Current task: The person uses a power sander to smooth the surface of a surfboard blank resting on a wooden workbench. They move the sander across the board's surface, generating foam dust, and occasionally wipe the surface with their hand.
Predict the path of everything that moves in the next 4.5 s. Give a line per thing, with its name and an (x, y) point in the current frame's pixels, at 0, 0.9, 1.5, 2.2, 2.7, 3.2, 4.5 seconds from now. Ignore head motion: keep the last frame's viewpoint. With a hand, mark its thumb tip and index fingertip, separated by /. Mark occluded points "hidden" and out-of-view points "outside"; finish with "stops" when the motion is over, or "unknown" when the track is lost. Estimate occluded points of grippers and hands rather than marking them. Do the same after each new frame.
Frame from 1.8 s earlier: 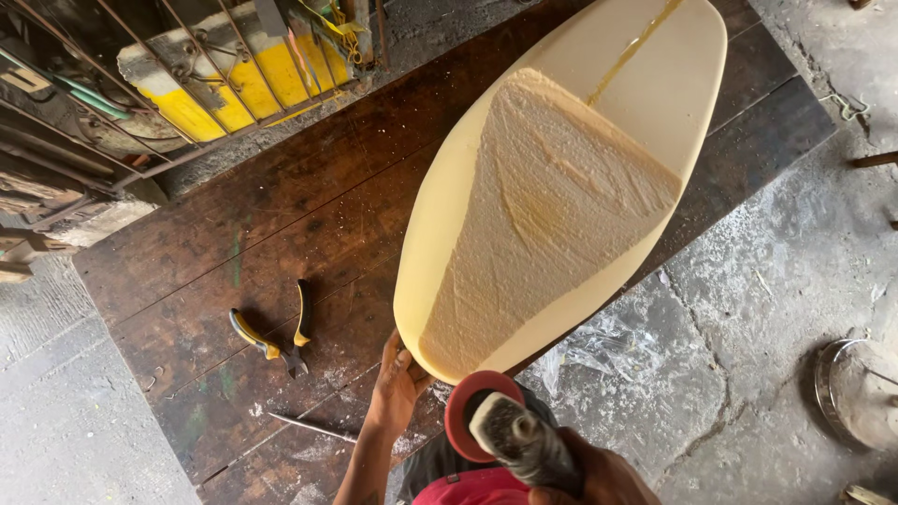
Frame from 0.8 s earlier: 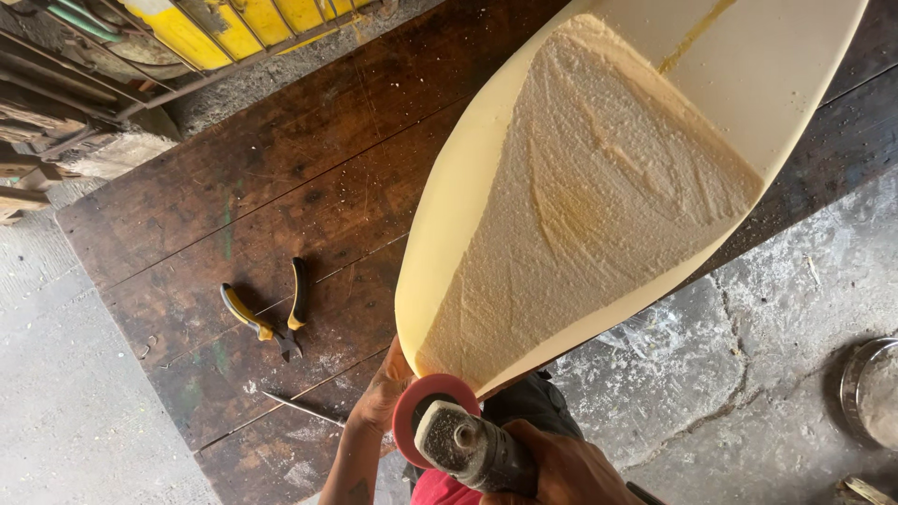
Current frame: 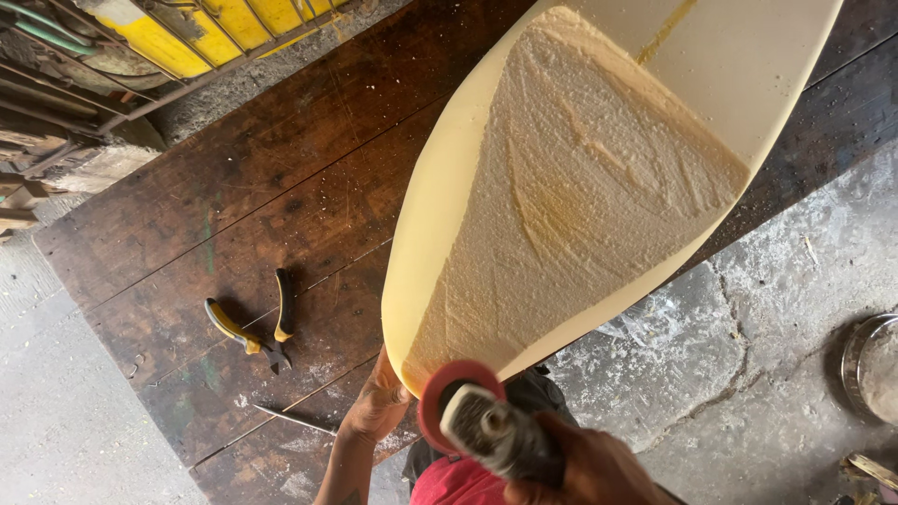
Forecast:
power sander with red disc: (491, 426) (516, 409) (541, 396) (531, 401) (523, 417) (468, 453) (456, 469)
right hand: (516, 484)/(518, 428) (537, 467)/(544, 415) (563, 453)/(570, 415) (548, 460)/(562, 413) (559, 450)/(557, 402) (507, 488)/(509, 444) (511, 499)/(503, 449)

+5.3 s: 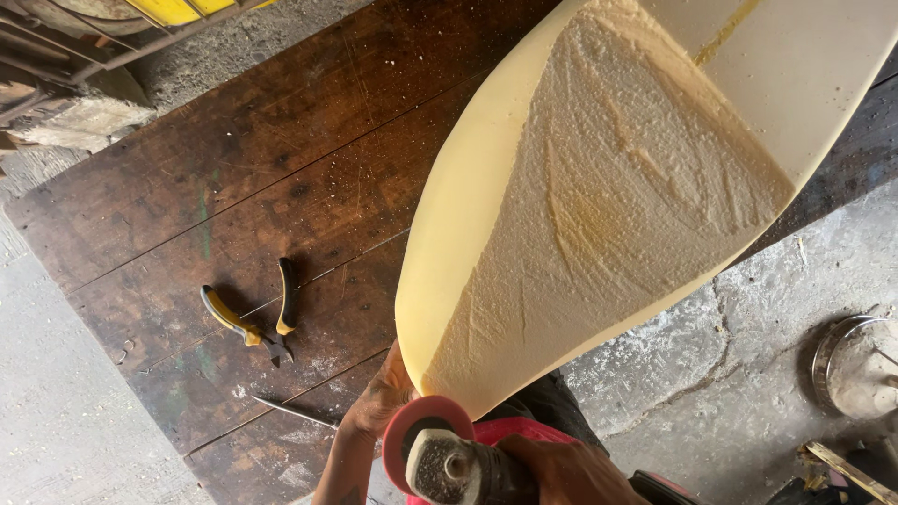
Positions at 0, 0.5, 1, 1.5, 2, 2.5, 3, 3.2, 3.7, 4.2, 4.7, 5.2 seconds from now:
power sander with red disc: (452, 462) (489, 428) (516, 395) (462, 454) (465, 445) (462, 437) (505, 371) (539, 322) (457, 443) (507, 352) (502, 385) (502, 407)
left hand: (426, 389)/(427, 315) (427, 396)/(425, 324) (424, 400)/(425, 324) (422, 409)/(424, 320) (396, 399)/(422, 317) (430, 403)/(424, 329) (428, 406)/(422, 331) (428, 405)/(423, 329) (417, 405)/(421, 329) (429, 408)/(421, 332) (418, 404)/(420, 334) (426, 407)/(419, 330)
right hand: (503, 499)/(501, 442) (517, 486)/(522, 424) (540, 456)/(546, 399) (501, 498)/(502, 434) (512, 487)/(505, 430) (506, 487)/(505, 428) (531, 427)/(539, 377) (556, 386)/(571, 352) (506, 473)/(510, 424) (533, 408)/(540, 364) (546, 431)/(546, 392) (544, 456)/(532, 400)

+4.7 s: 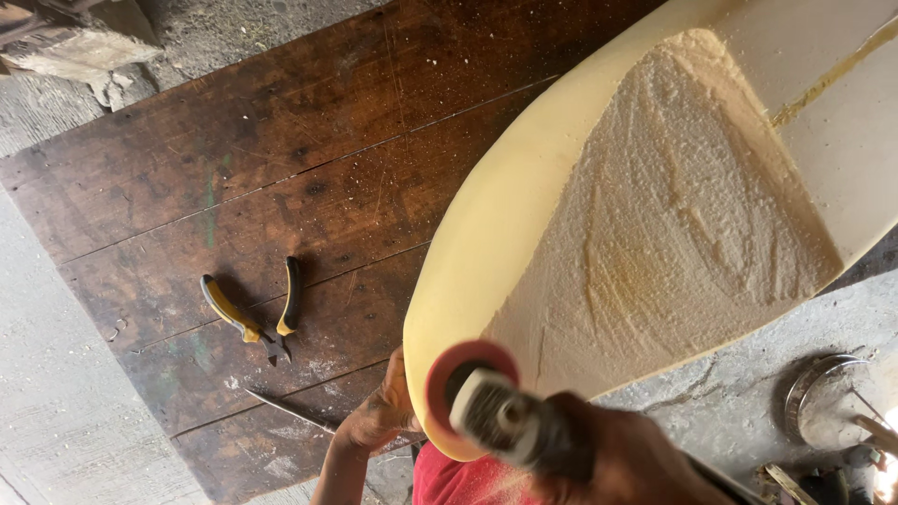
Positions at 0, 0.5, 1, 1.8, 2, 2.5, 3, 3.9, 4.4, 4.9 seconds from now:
power sander with red disc: (504, 415) (500, 436) (510, 439) (579, 392) (501, 464) (526, 450) (560, 433) (607, 392) (633, 473) outside
pale yellow foam blank: (658, 233) (660, 228) (657, 226) (652, 224) (650, 222) (649, 223) (644, 224) (639, 225) (635, 227) (646, 221)
left hand: (415, 419)/(423, 338) (422, 421)/(422, 334) (421, 421)/(423, 332) (422, 420)/(421, 332) (420, 420)/(418, 331) (418, 417)/(416, 330) (417, 415)/(415, 329) (415, 416)/(412, 327) (458, 225)/(431, 166) (586, 236)/(592, 143)
right hand: (543, 474)/(547, 427) (537, 497)/(531, 432) (540, 498)/(540, 434) (589, 466)/(591, 405) outside/(539, 449) outside/(555, 456) (578, 504)/(584, 447) (611, 459)/(625, 423) outside/(644, 472) outside

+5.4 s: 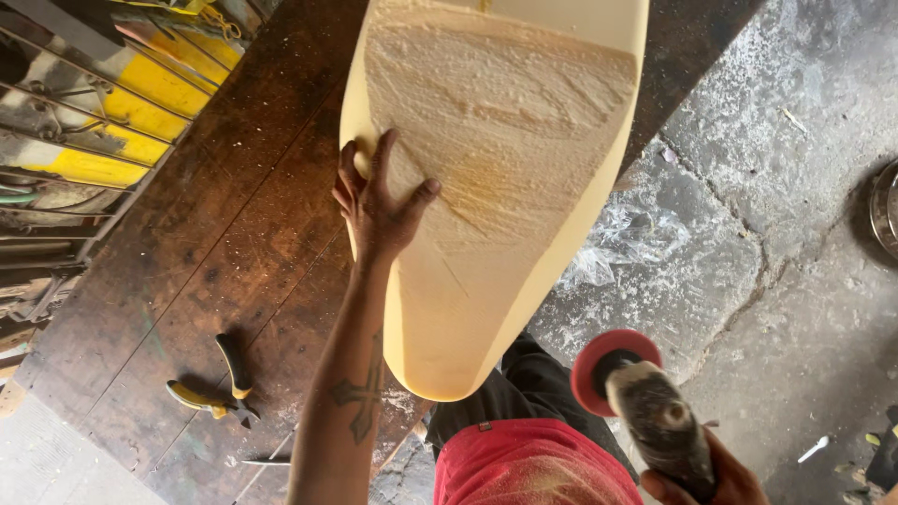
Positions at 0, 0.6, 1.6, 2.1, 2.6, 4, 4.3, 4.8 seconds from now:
power sander with red disc: (651, 412) (532, 409) (460, 426) (496, 379) (538, 327) (481, 403) (500, 364) (543, 308)
pale yellow foam blank: (488, 149) (486, 148) (475, 183) (472, 186) (470, 189) (472, 189) (471, 193) (466, 197)
left hand: (453, 172)/(393, 114) (428, 168)/(339, 119) (402, 204)/(339, 174) (399, 208)/(335, 179) (398, 213)/(334, 182) stops
right hand: (645, 469)/(666, 411) (564, 458)/(557, 394) (519, 454)/(505, 412) (529, 421)/(530, 376) (562, 371)/(567, 327) (527, 439)/(526, 392) (533, 404)/(530, 359) (568, 349)/(577, 311)

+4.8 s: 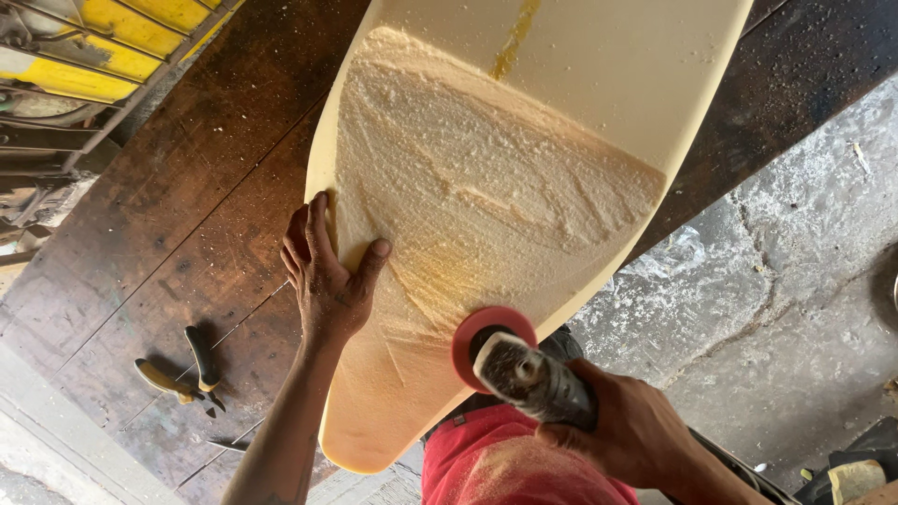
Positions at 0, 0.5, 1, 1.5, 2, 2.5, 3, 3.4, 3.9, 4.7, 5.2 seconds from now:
power sander with red disc: (522, 373) (626, 275) (481, 418) (532, 373) (614, 305) (483, 416) (584, 331) (641, 278) (451, 434) (523, 362) (623, 287)
pale yellow foam blank: (467, 233) (467, 238) (464, 237) (457, 240) (455, 245) (459, 242) (449, 245) (453, 243) (475, 230) (474, 232) (470, 242)
left hand: (386, 246)/(321, 193) (386, 248)/(322, 196) (385, 249)/(319, 197) (381, 251)/(315, 199) (379, 251)/(311, 203) (379, 253)/(312, 202) (376, 254)/(307, 203) (375, 250)/(306, 202) (395, 244)/(327, 193) stops
right hand: (534, 435)/(556, 380) (633, 342)/(646, 314) (510, 475)/(505, 402) (547, 432)/(562, 376) (616, 366)/(641, 331) (513, 473)/(504, 400) (596, 386)/(611, 344) (646, 338)/(668, 307) (486, 491)/(495, 434) (536, 421)/(551, 362) (630, 350)/(647, 314)

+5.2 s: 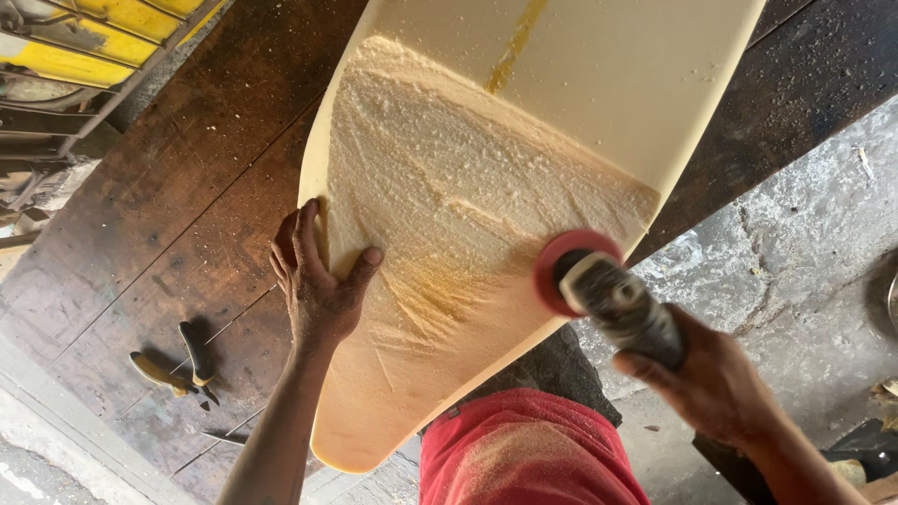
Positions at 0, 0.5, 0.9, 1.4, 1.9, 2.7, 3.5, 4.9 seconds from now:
power sander with red disc: (612, 299) (432, 439) (418, 448) (506, 356) (582, 300) (510, 371) (489, 398) (500, 401)
pale yellow foam blank: (460, 250) (472, 239) (476, 236) (474, 237) (473, 240) (472, 236) (471, 240) (458, 242)
right hand: (615, 364)/(635, 326) (465, 494)/(476, 434) (450, 504)/(461, 447) (516, 415)/(536, 353) (585, 367)/(611, 327) (524, 429)/(538, 366) (512, 457)/(518, 387) (521, 458)/(528, 393)

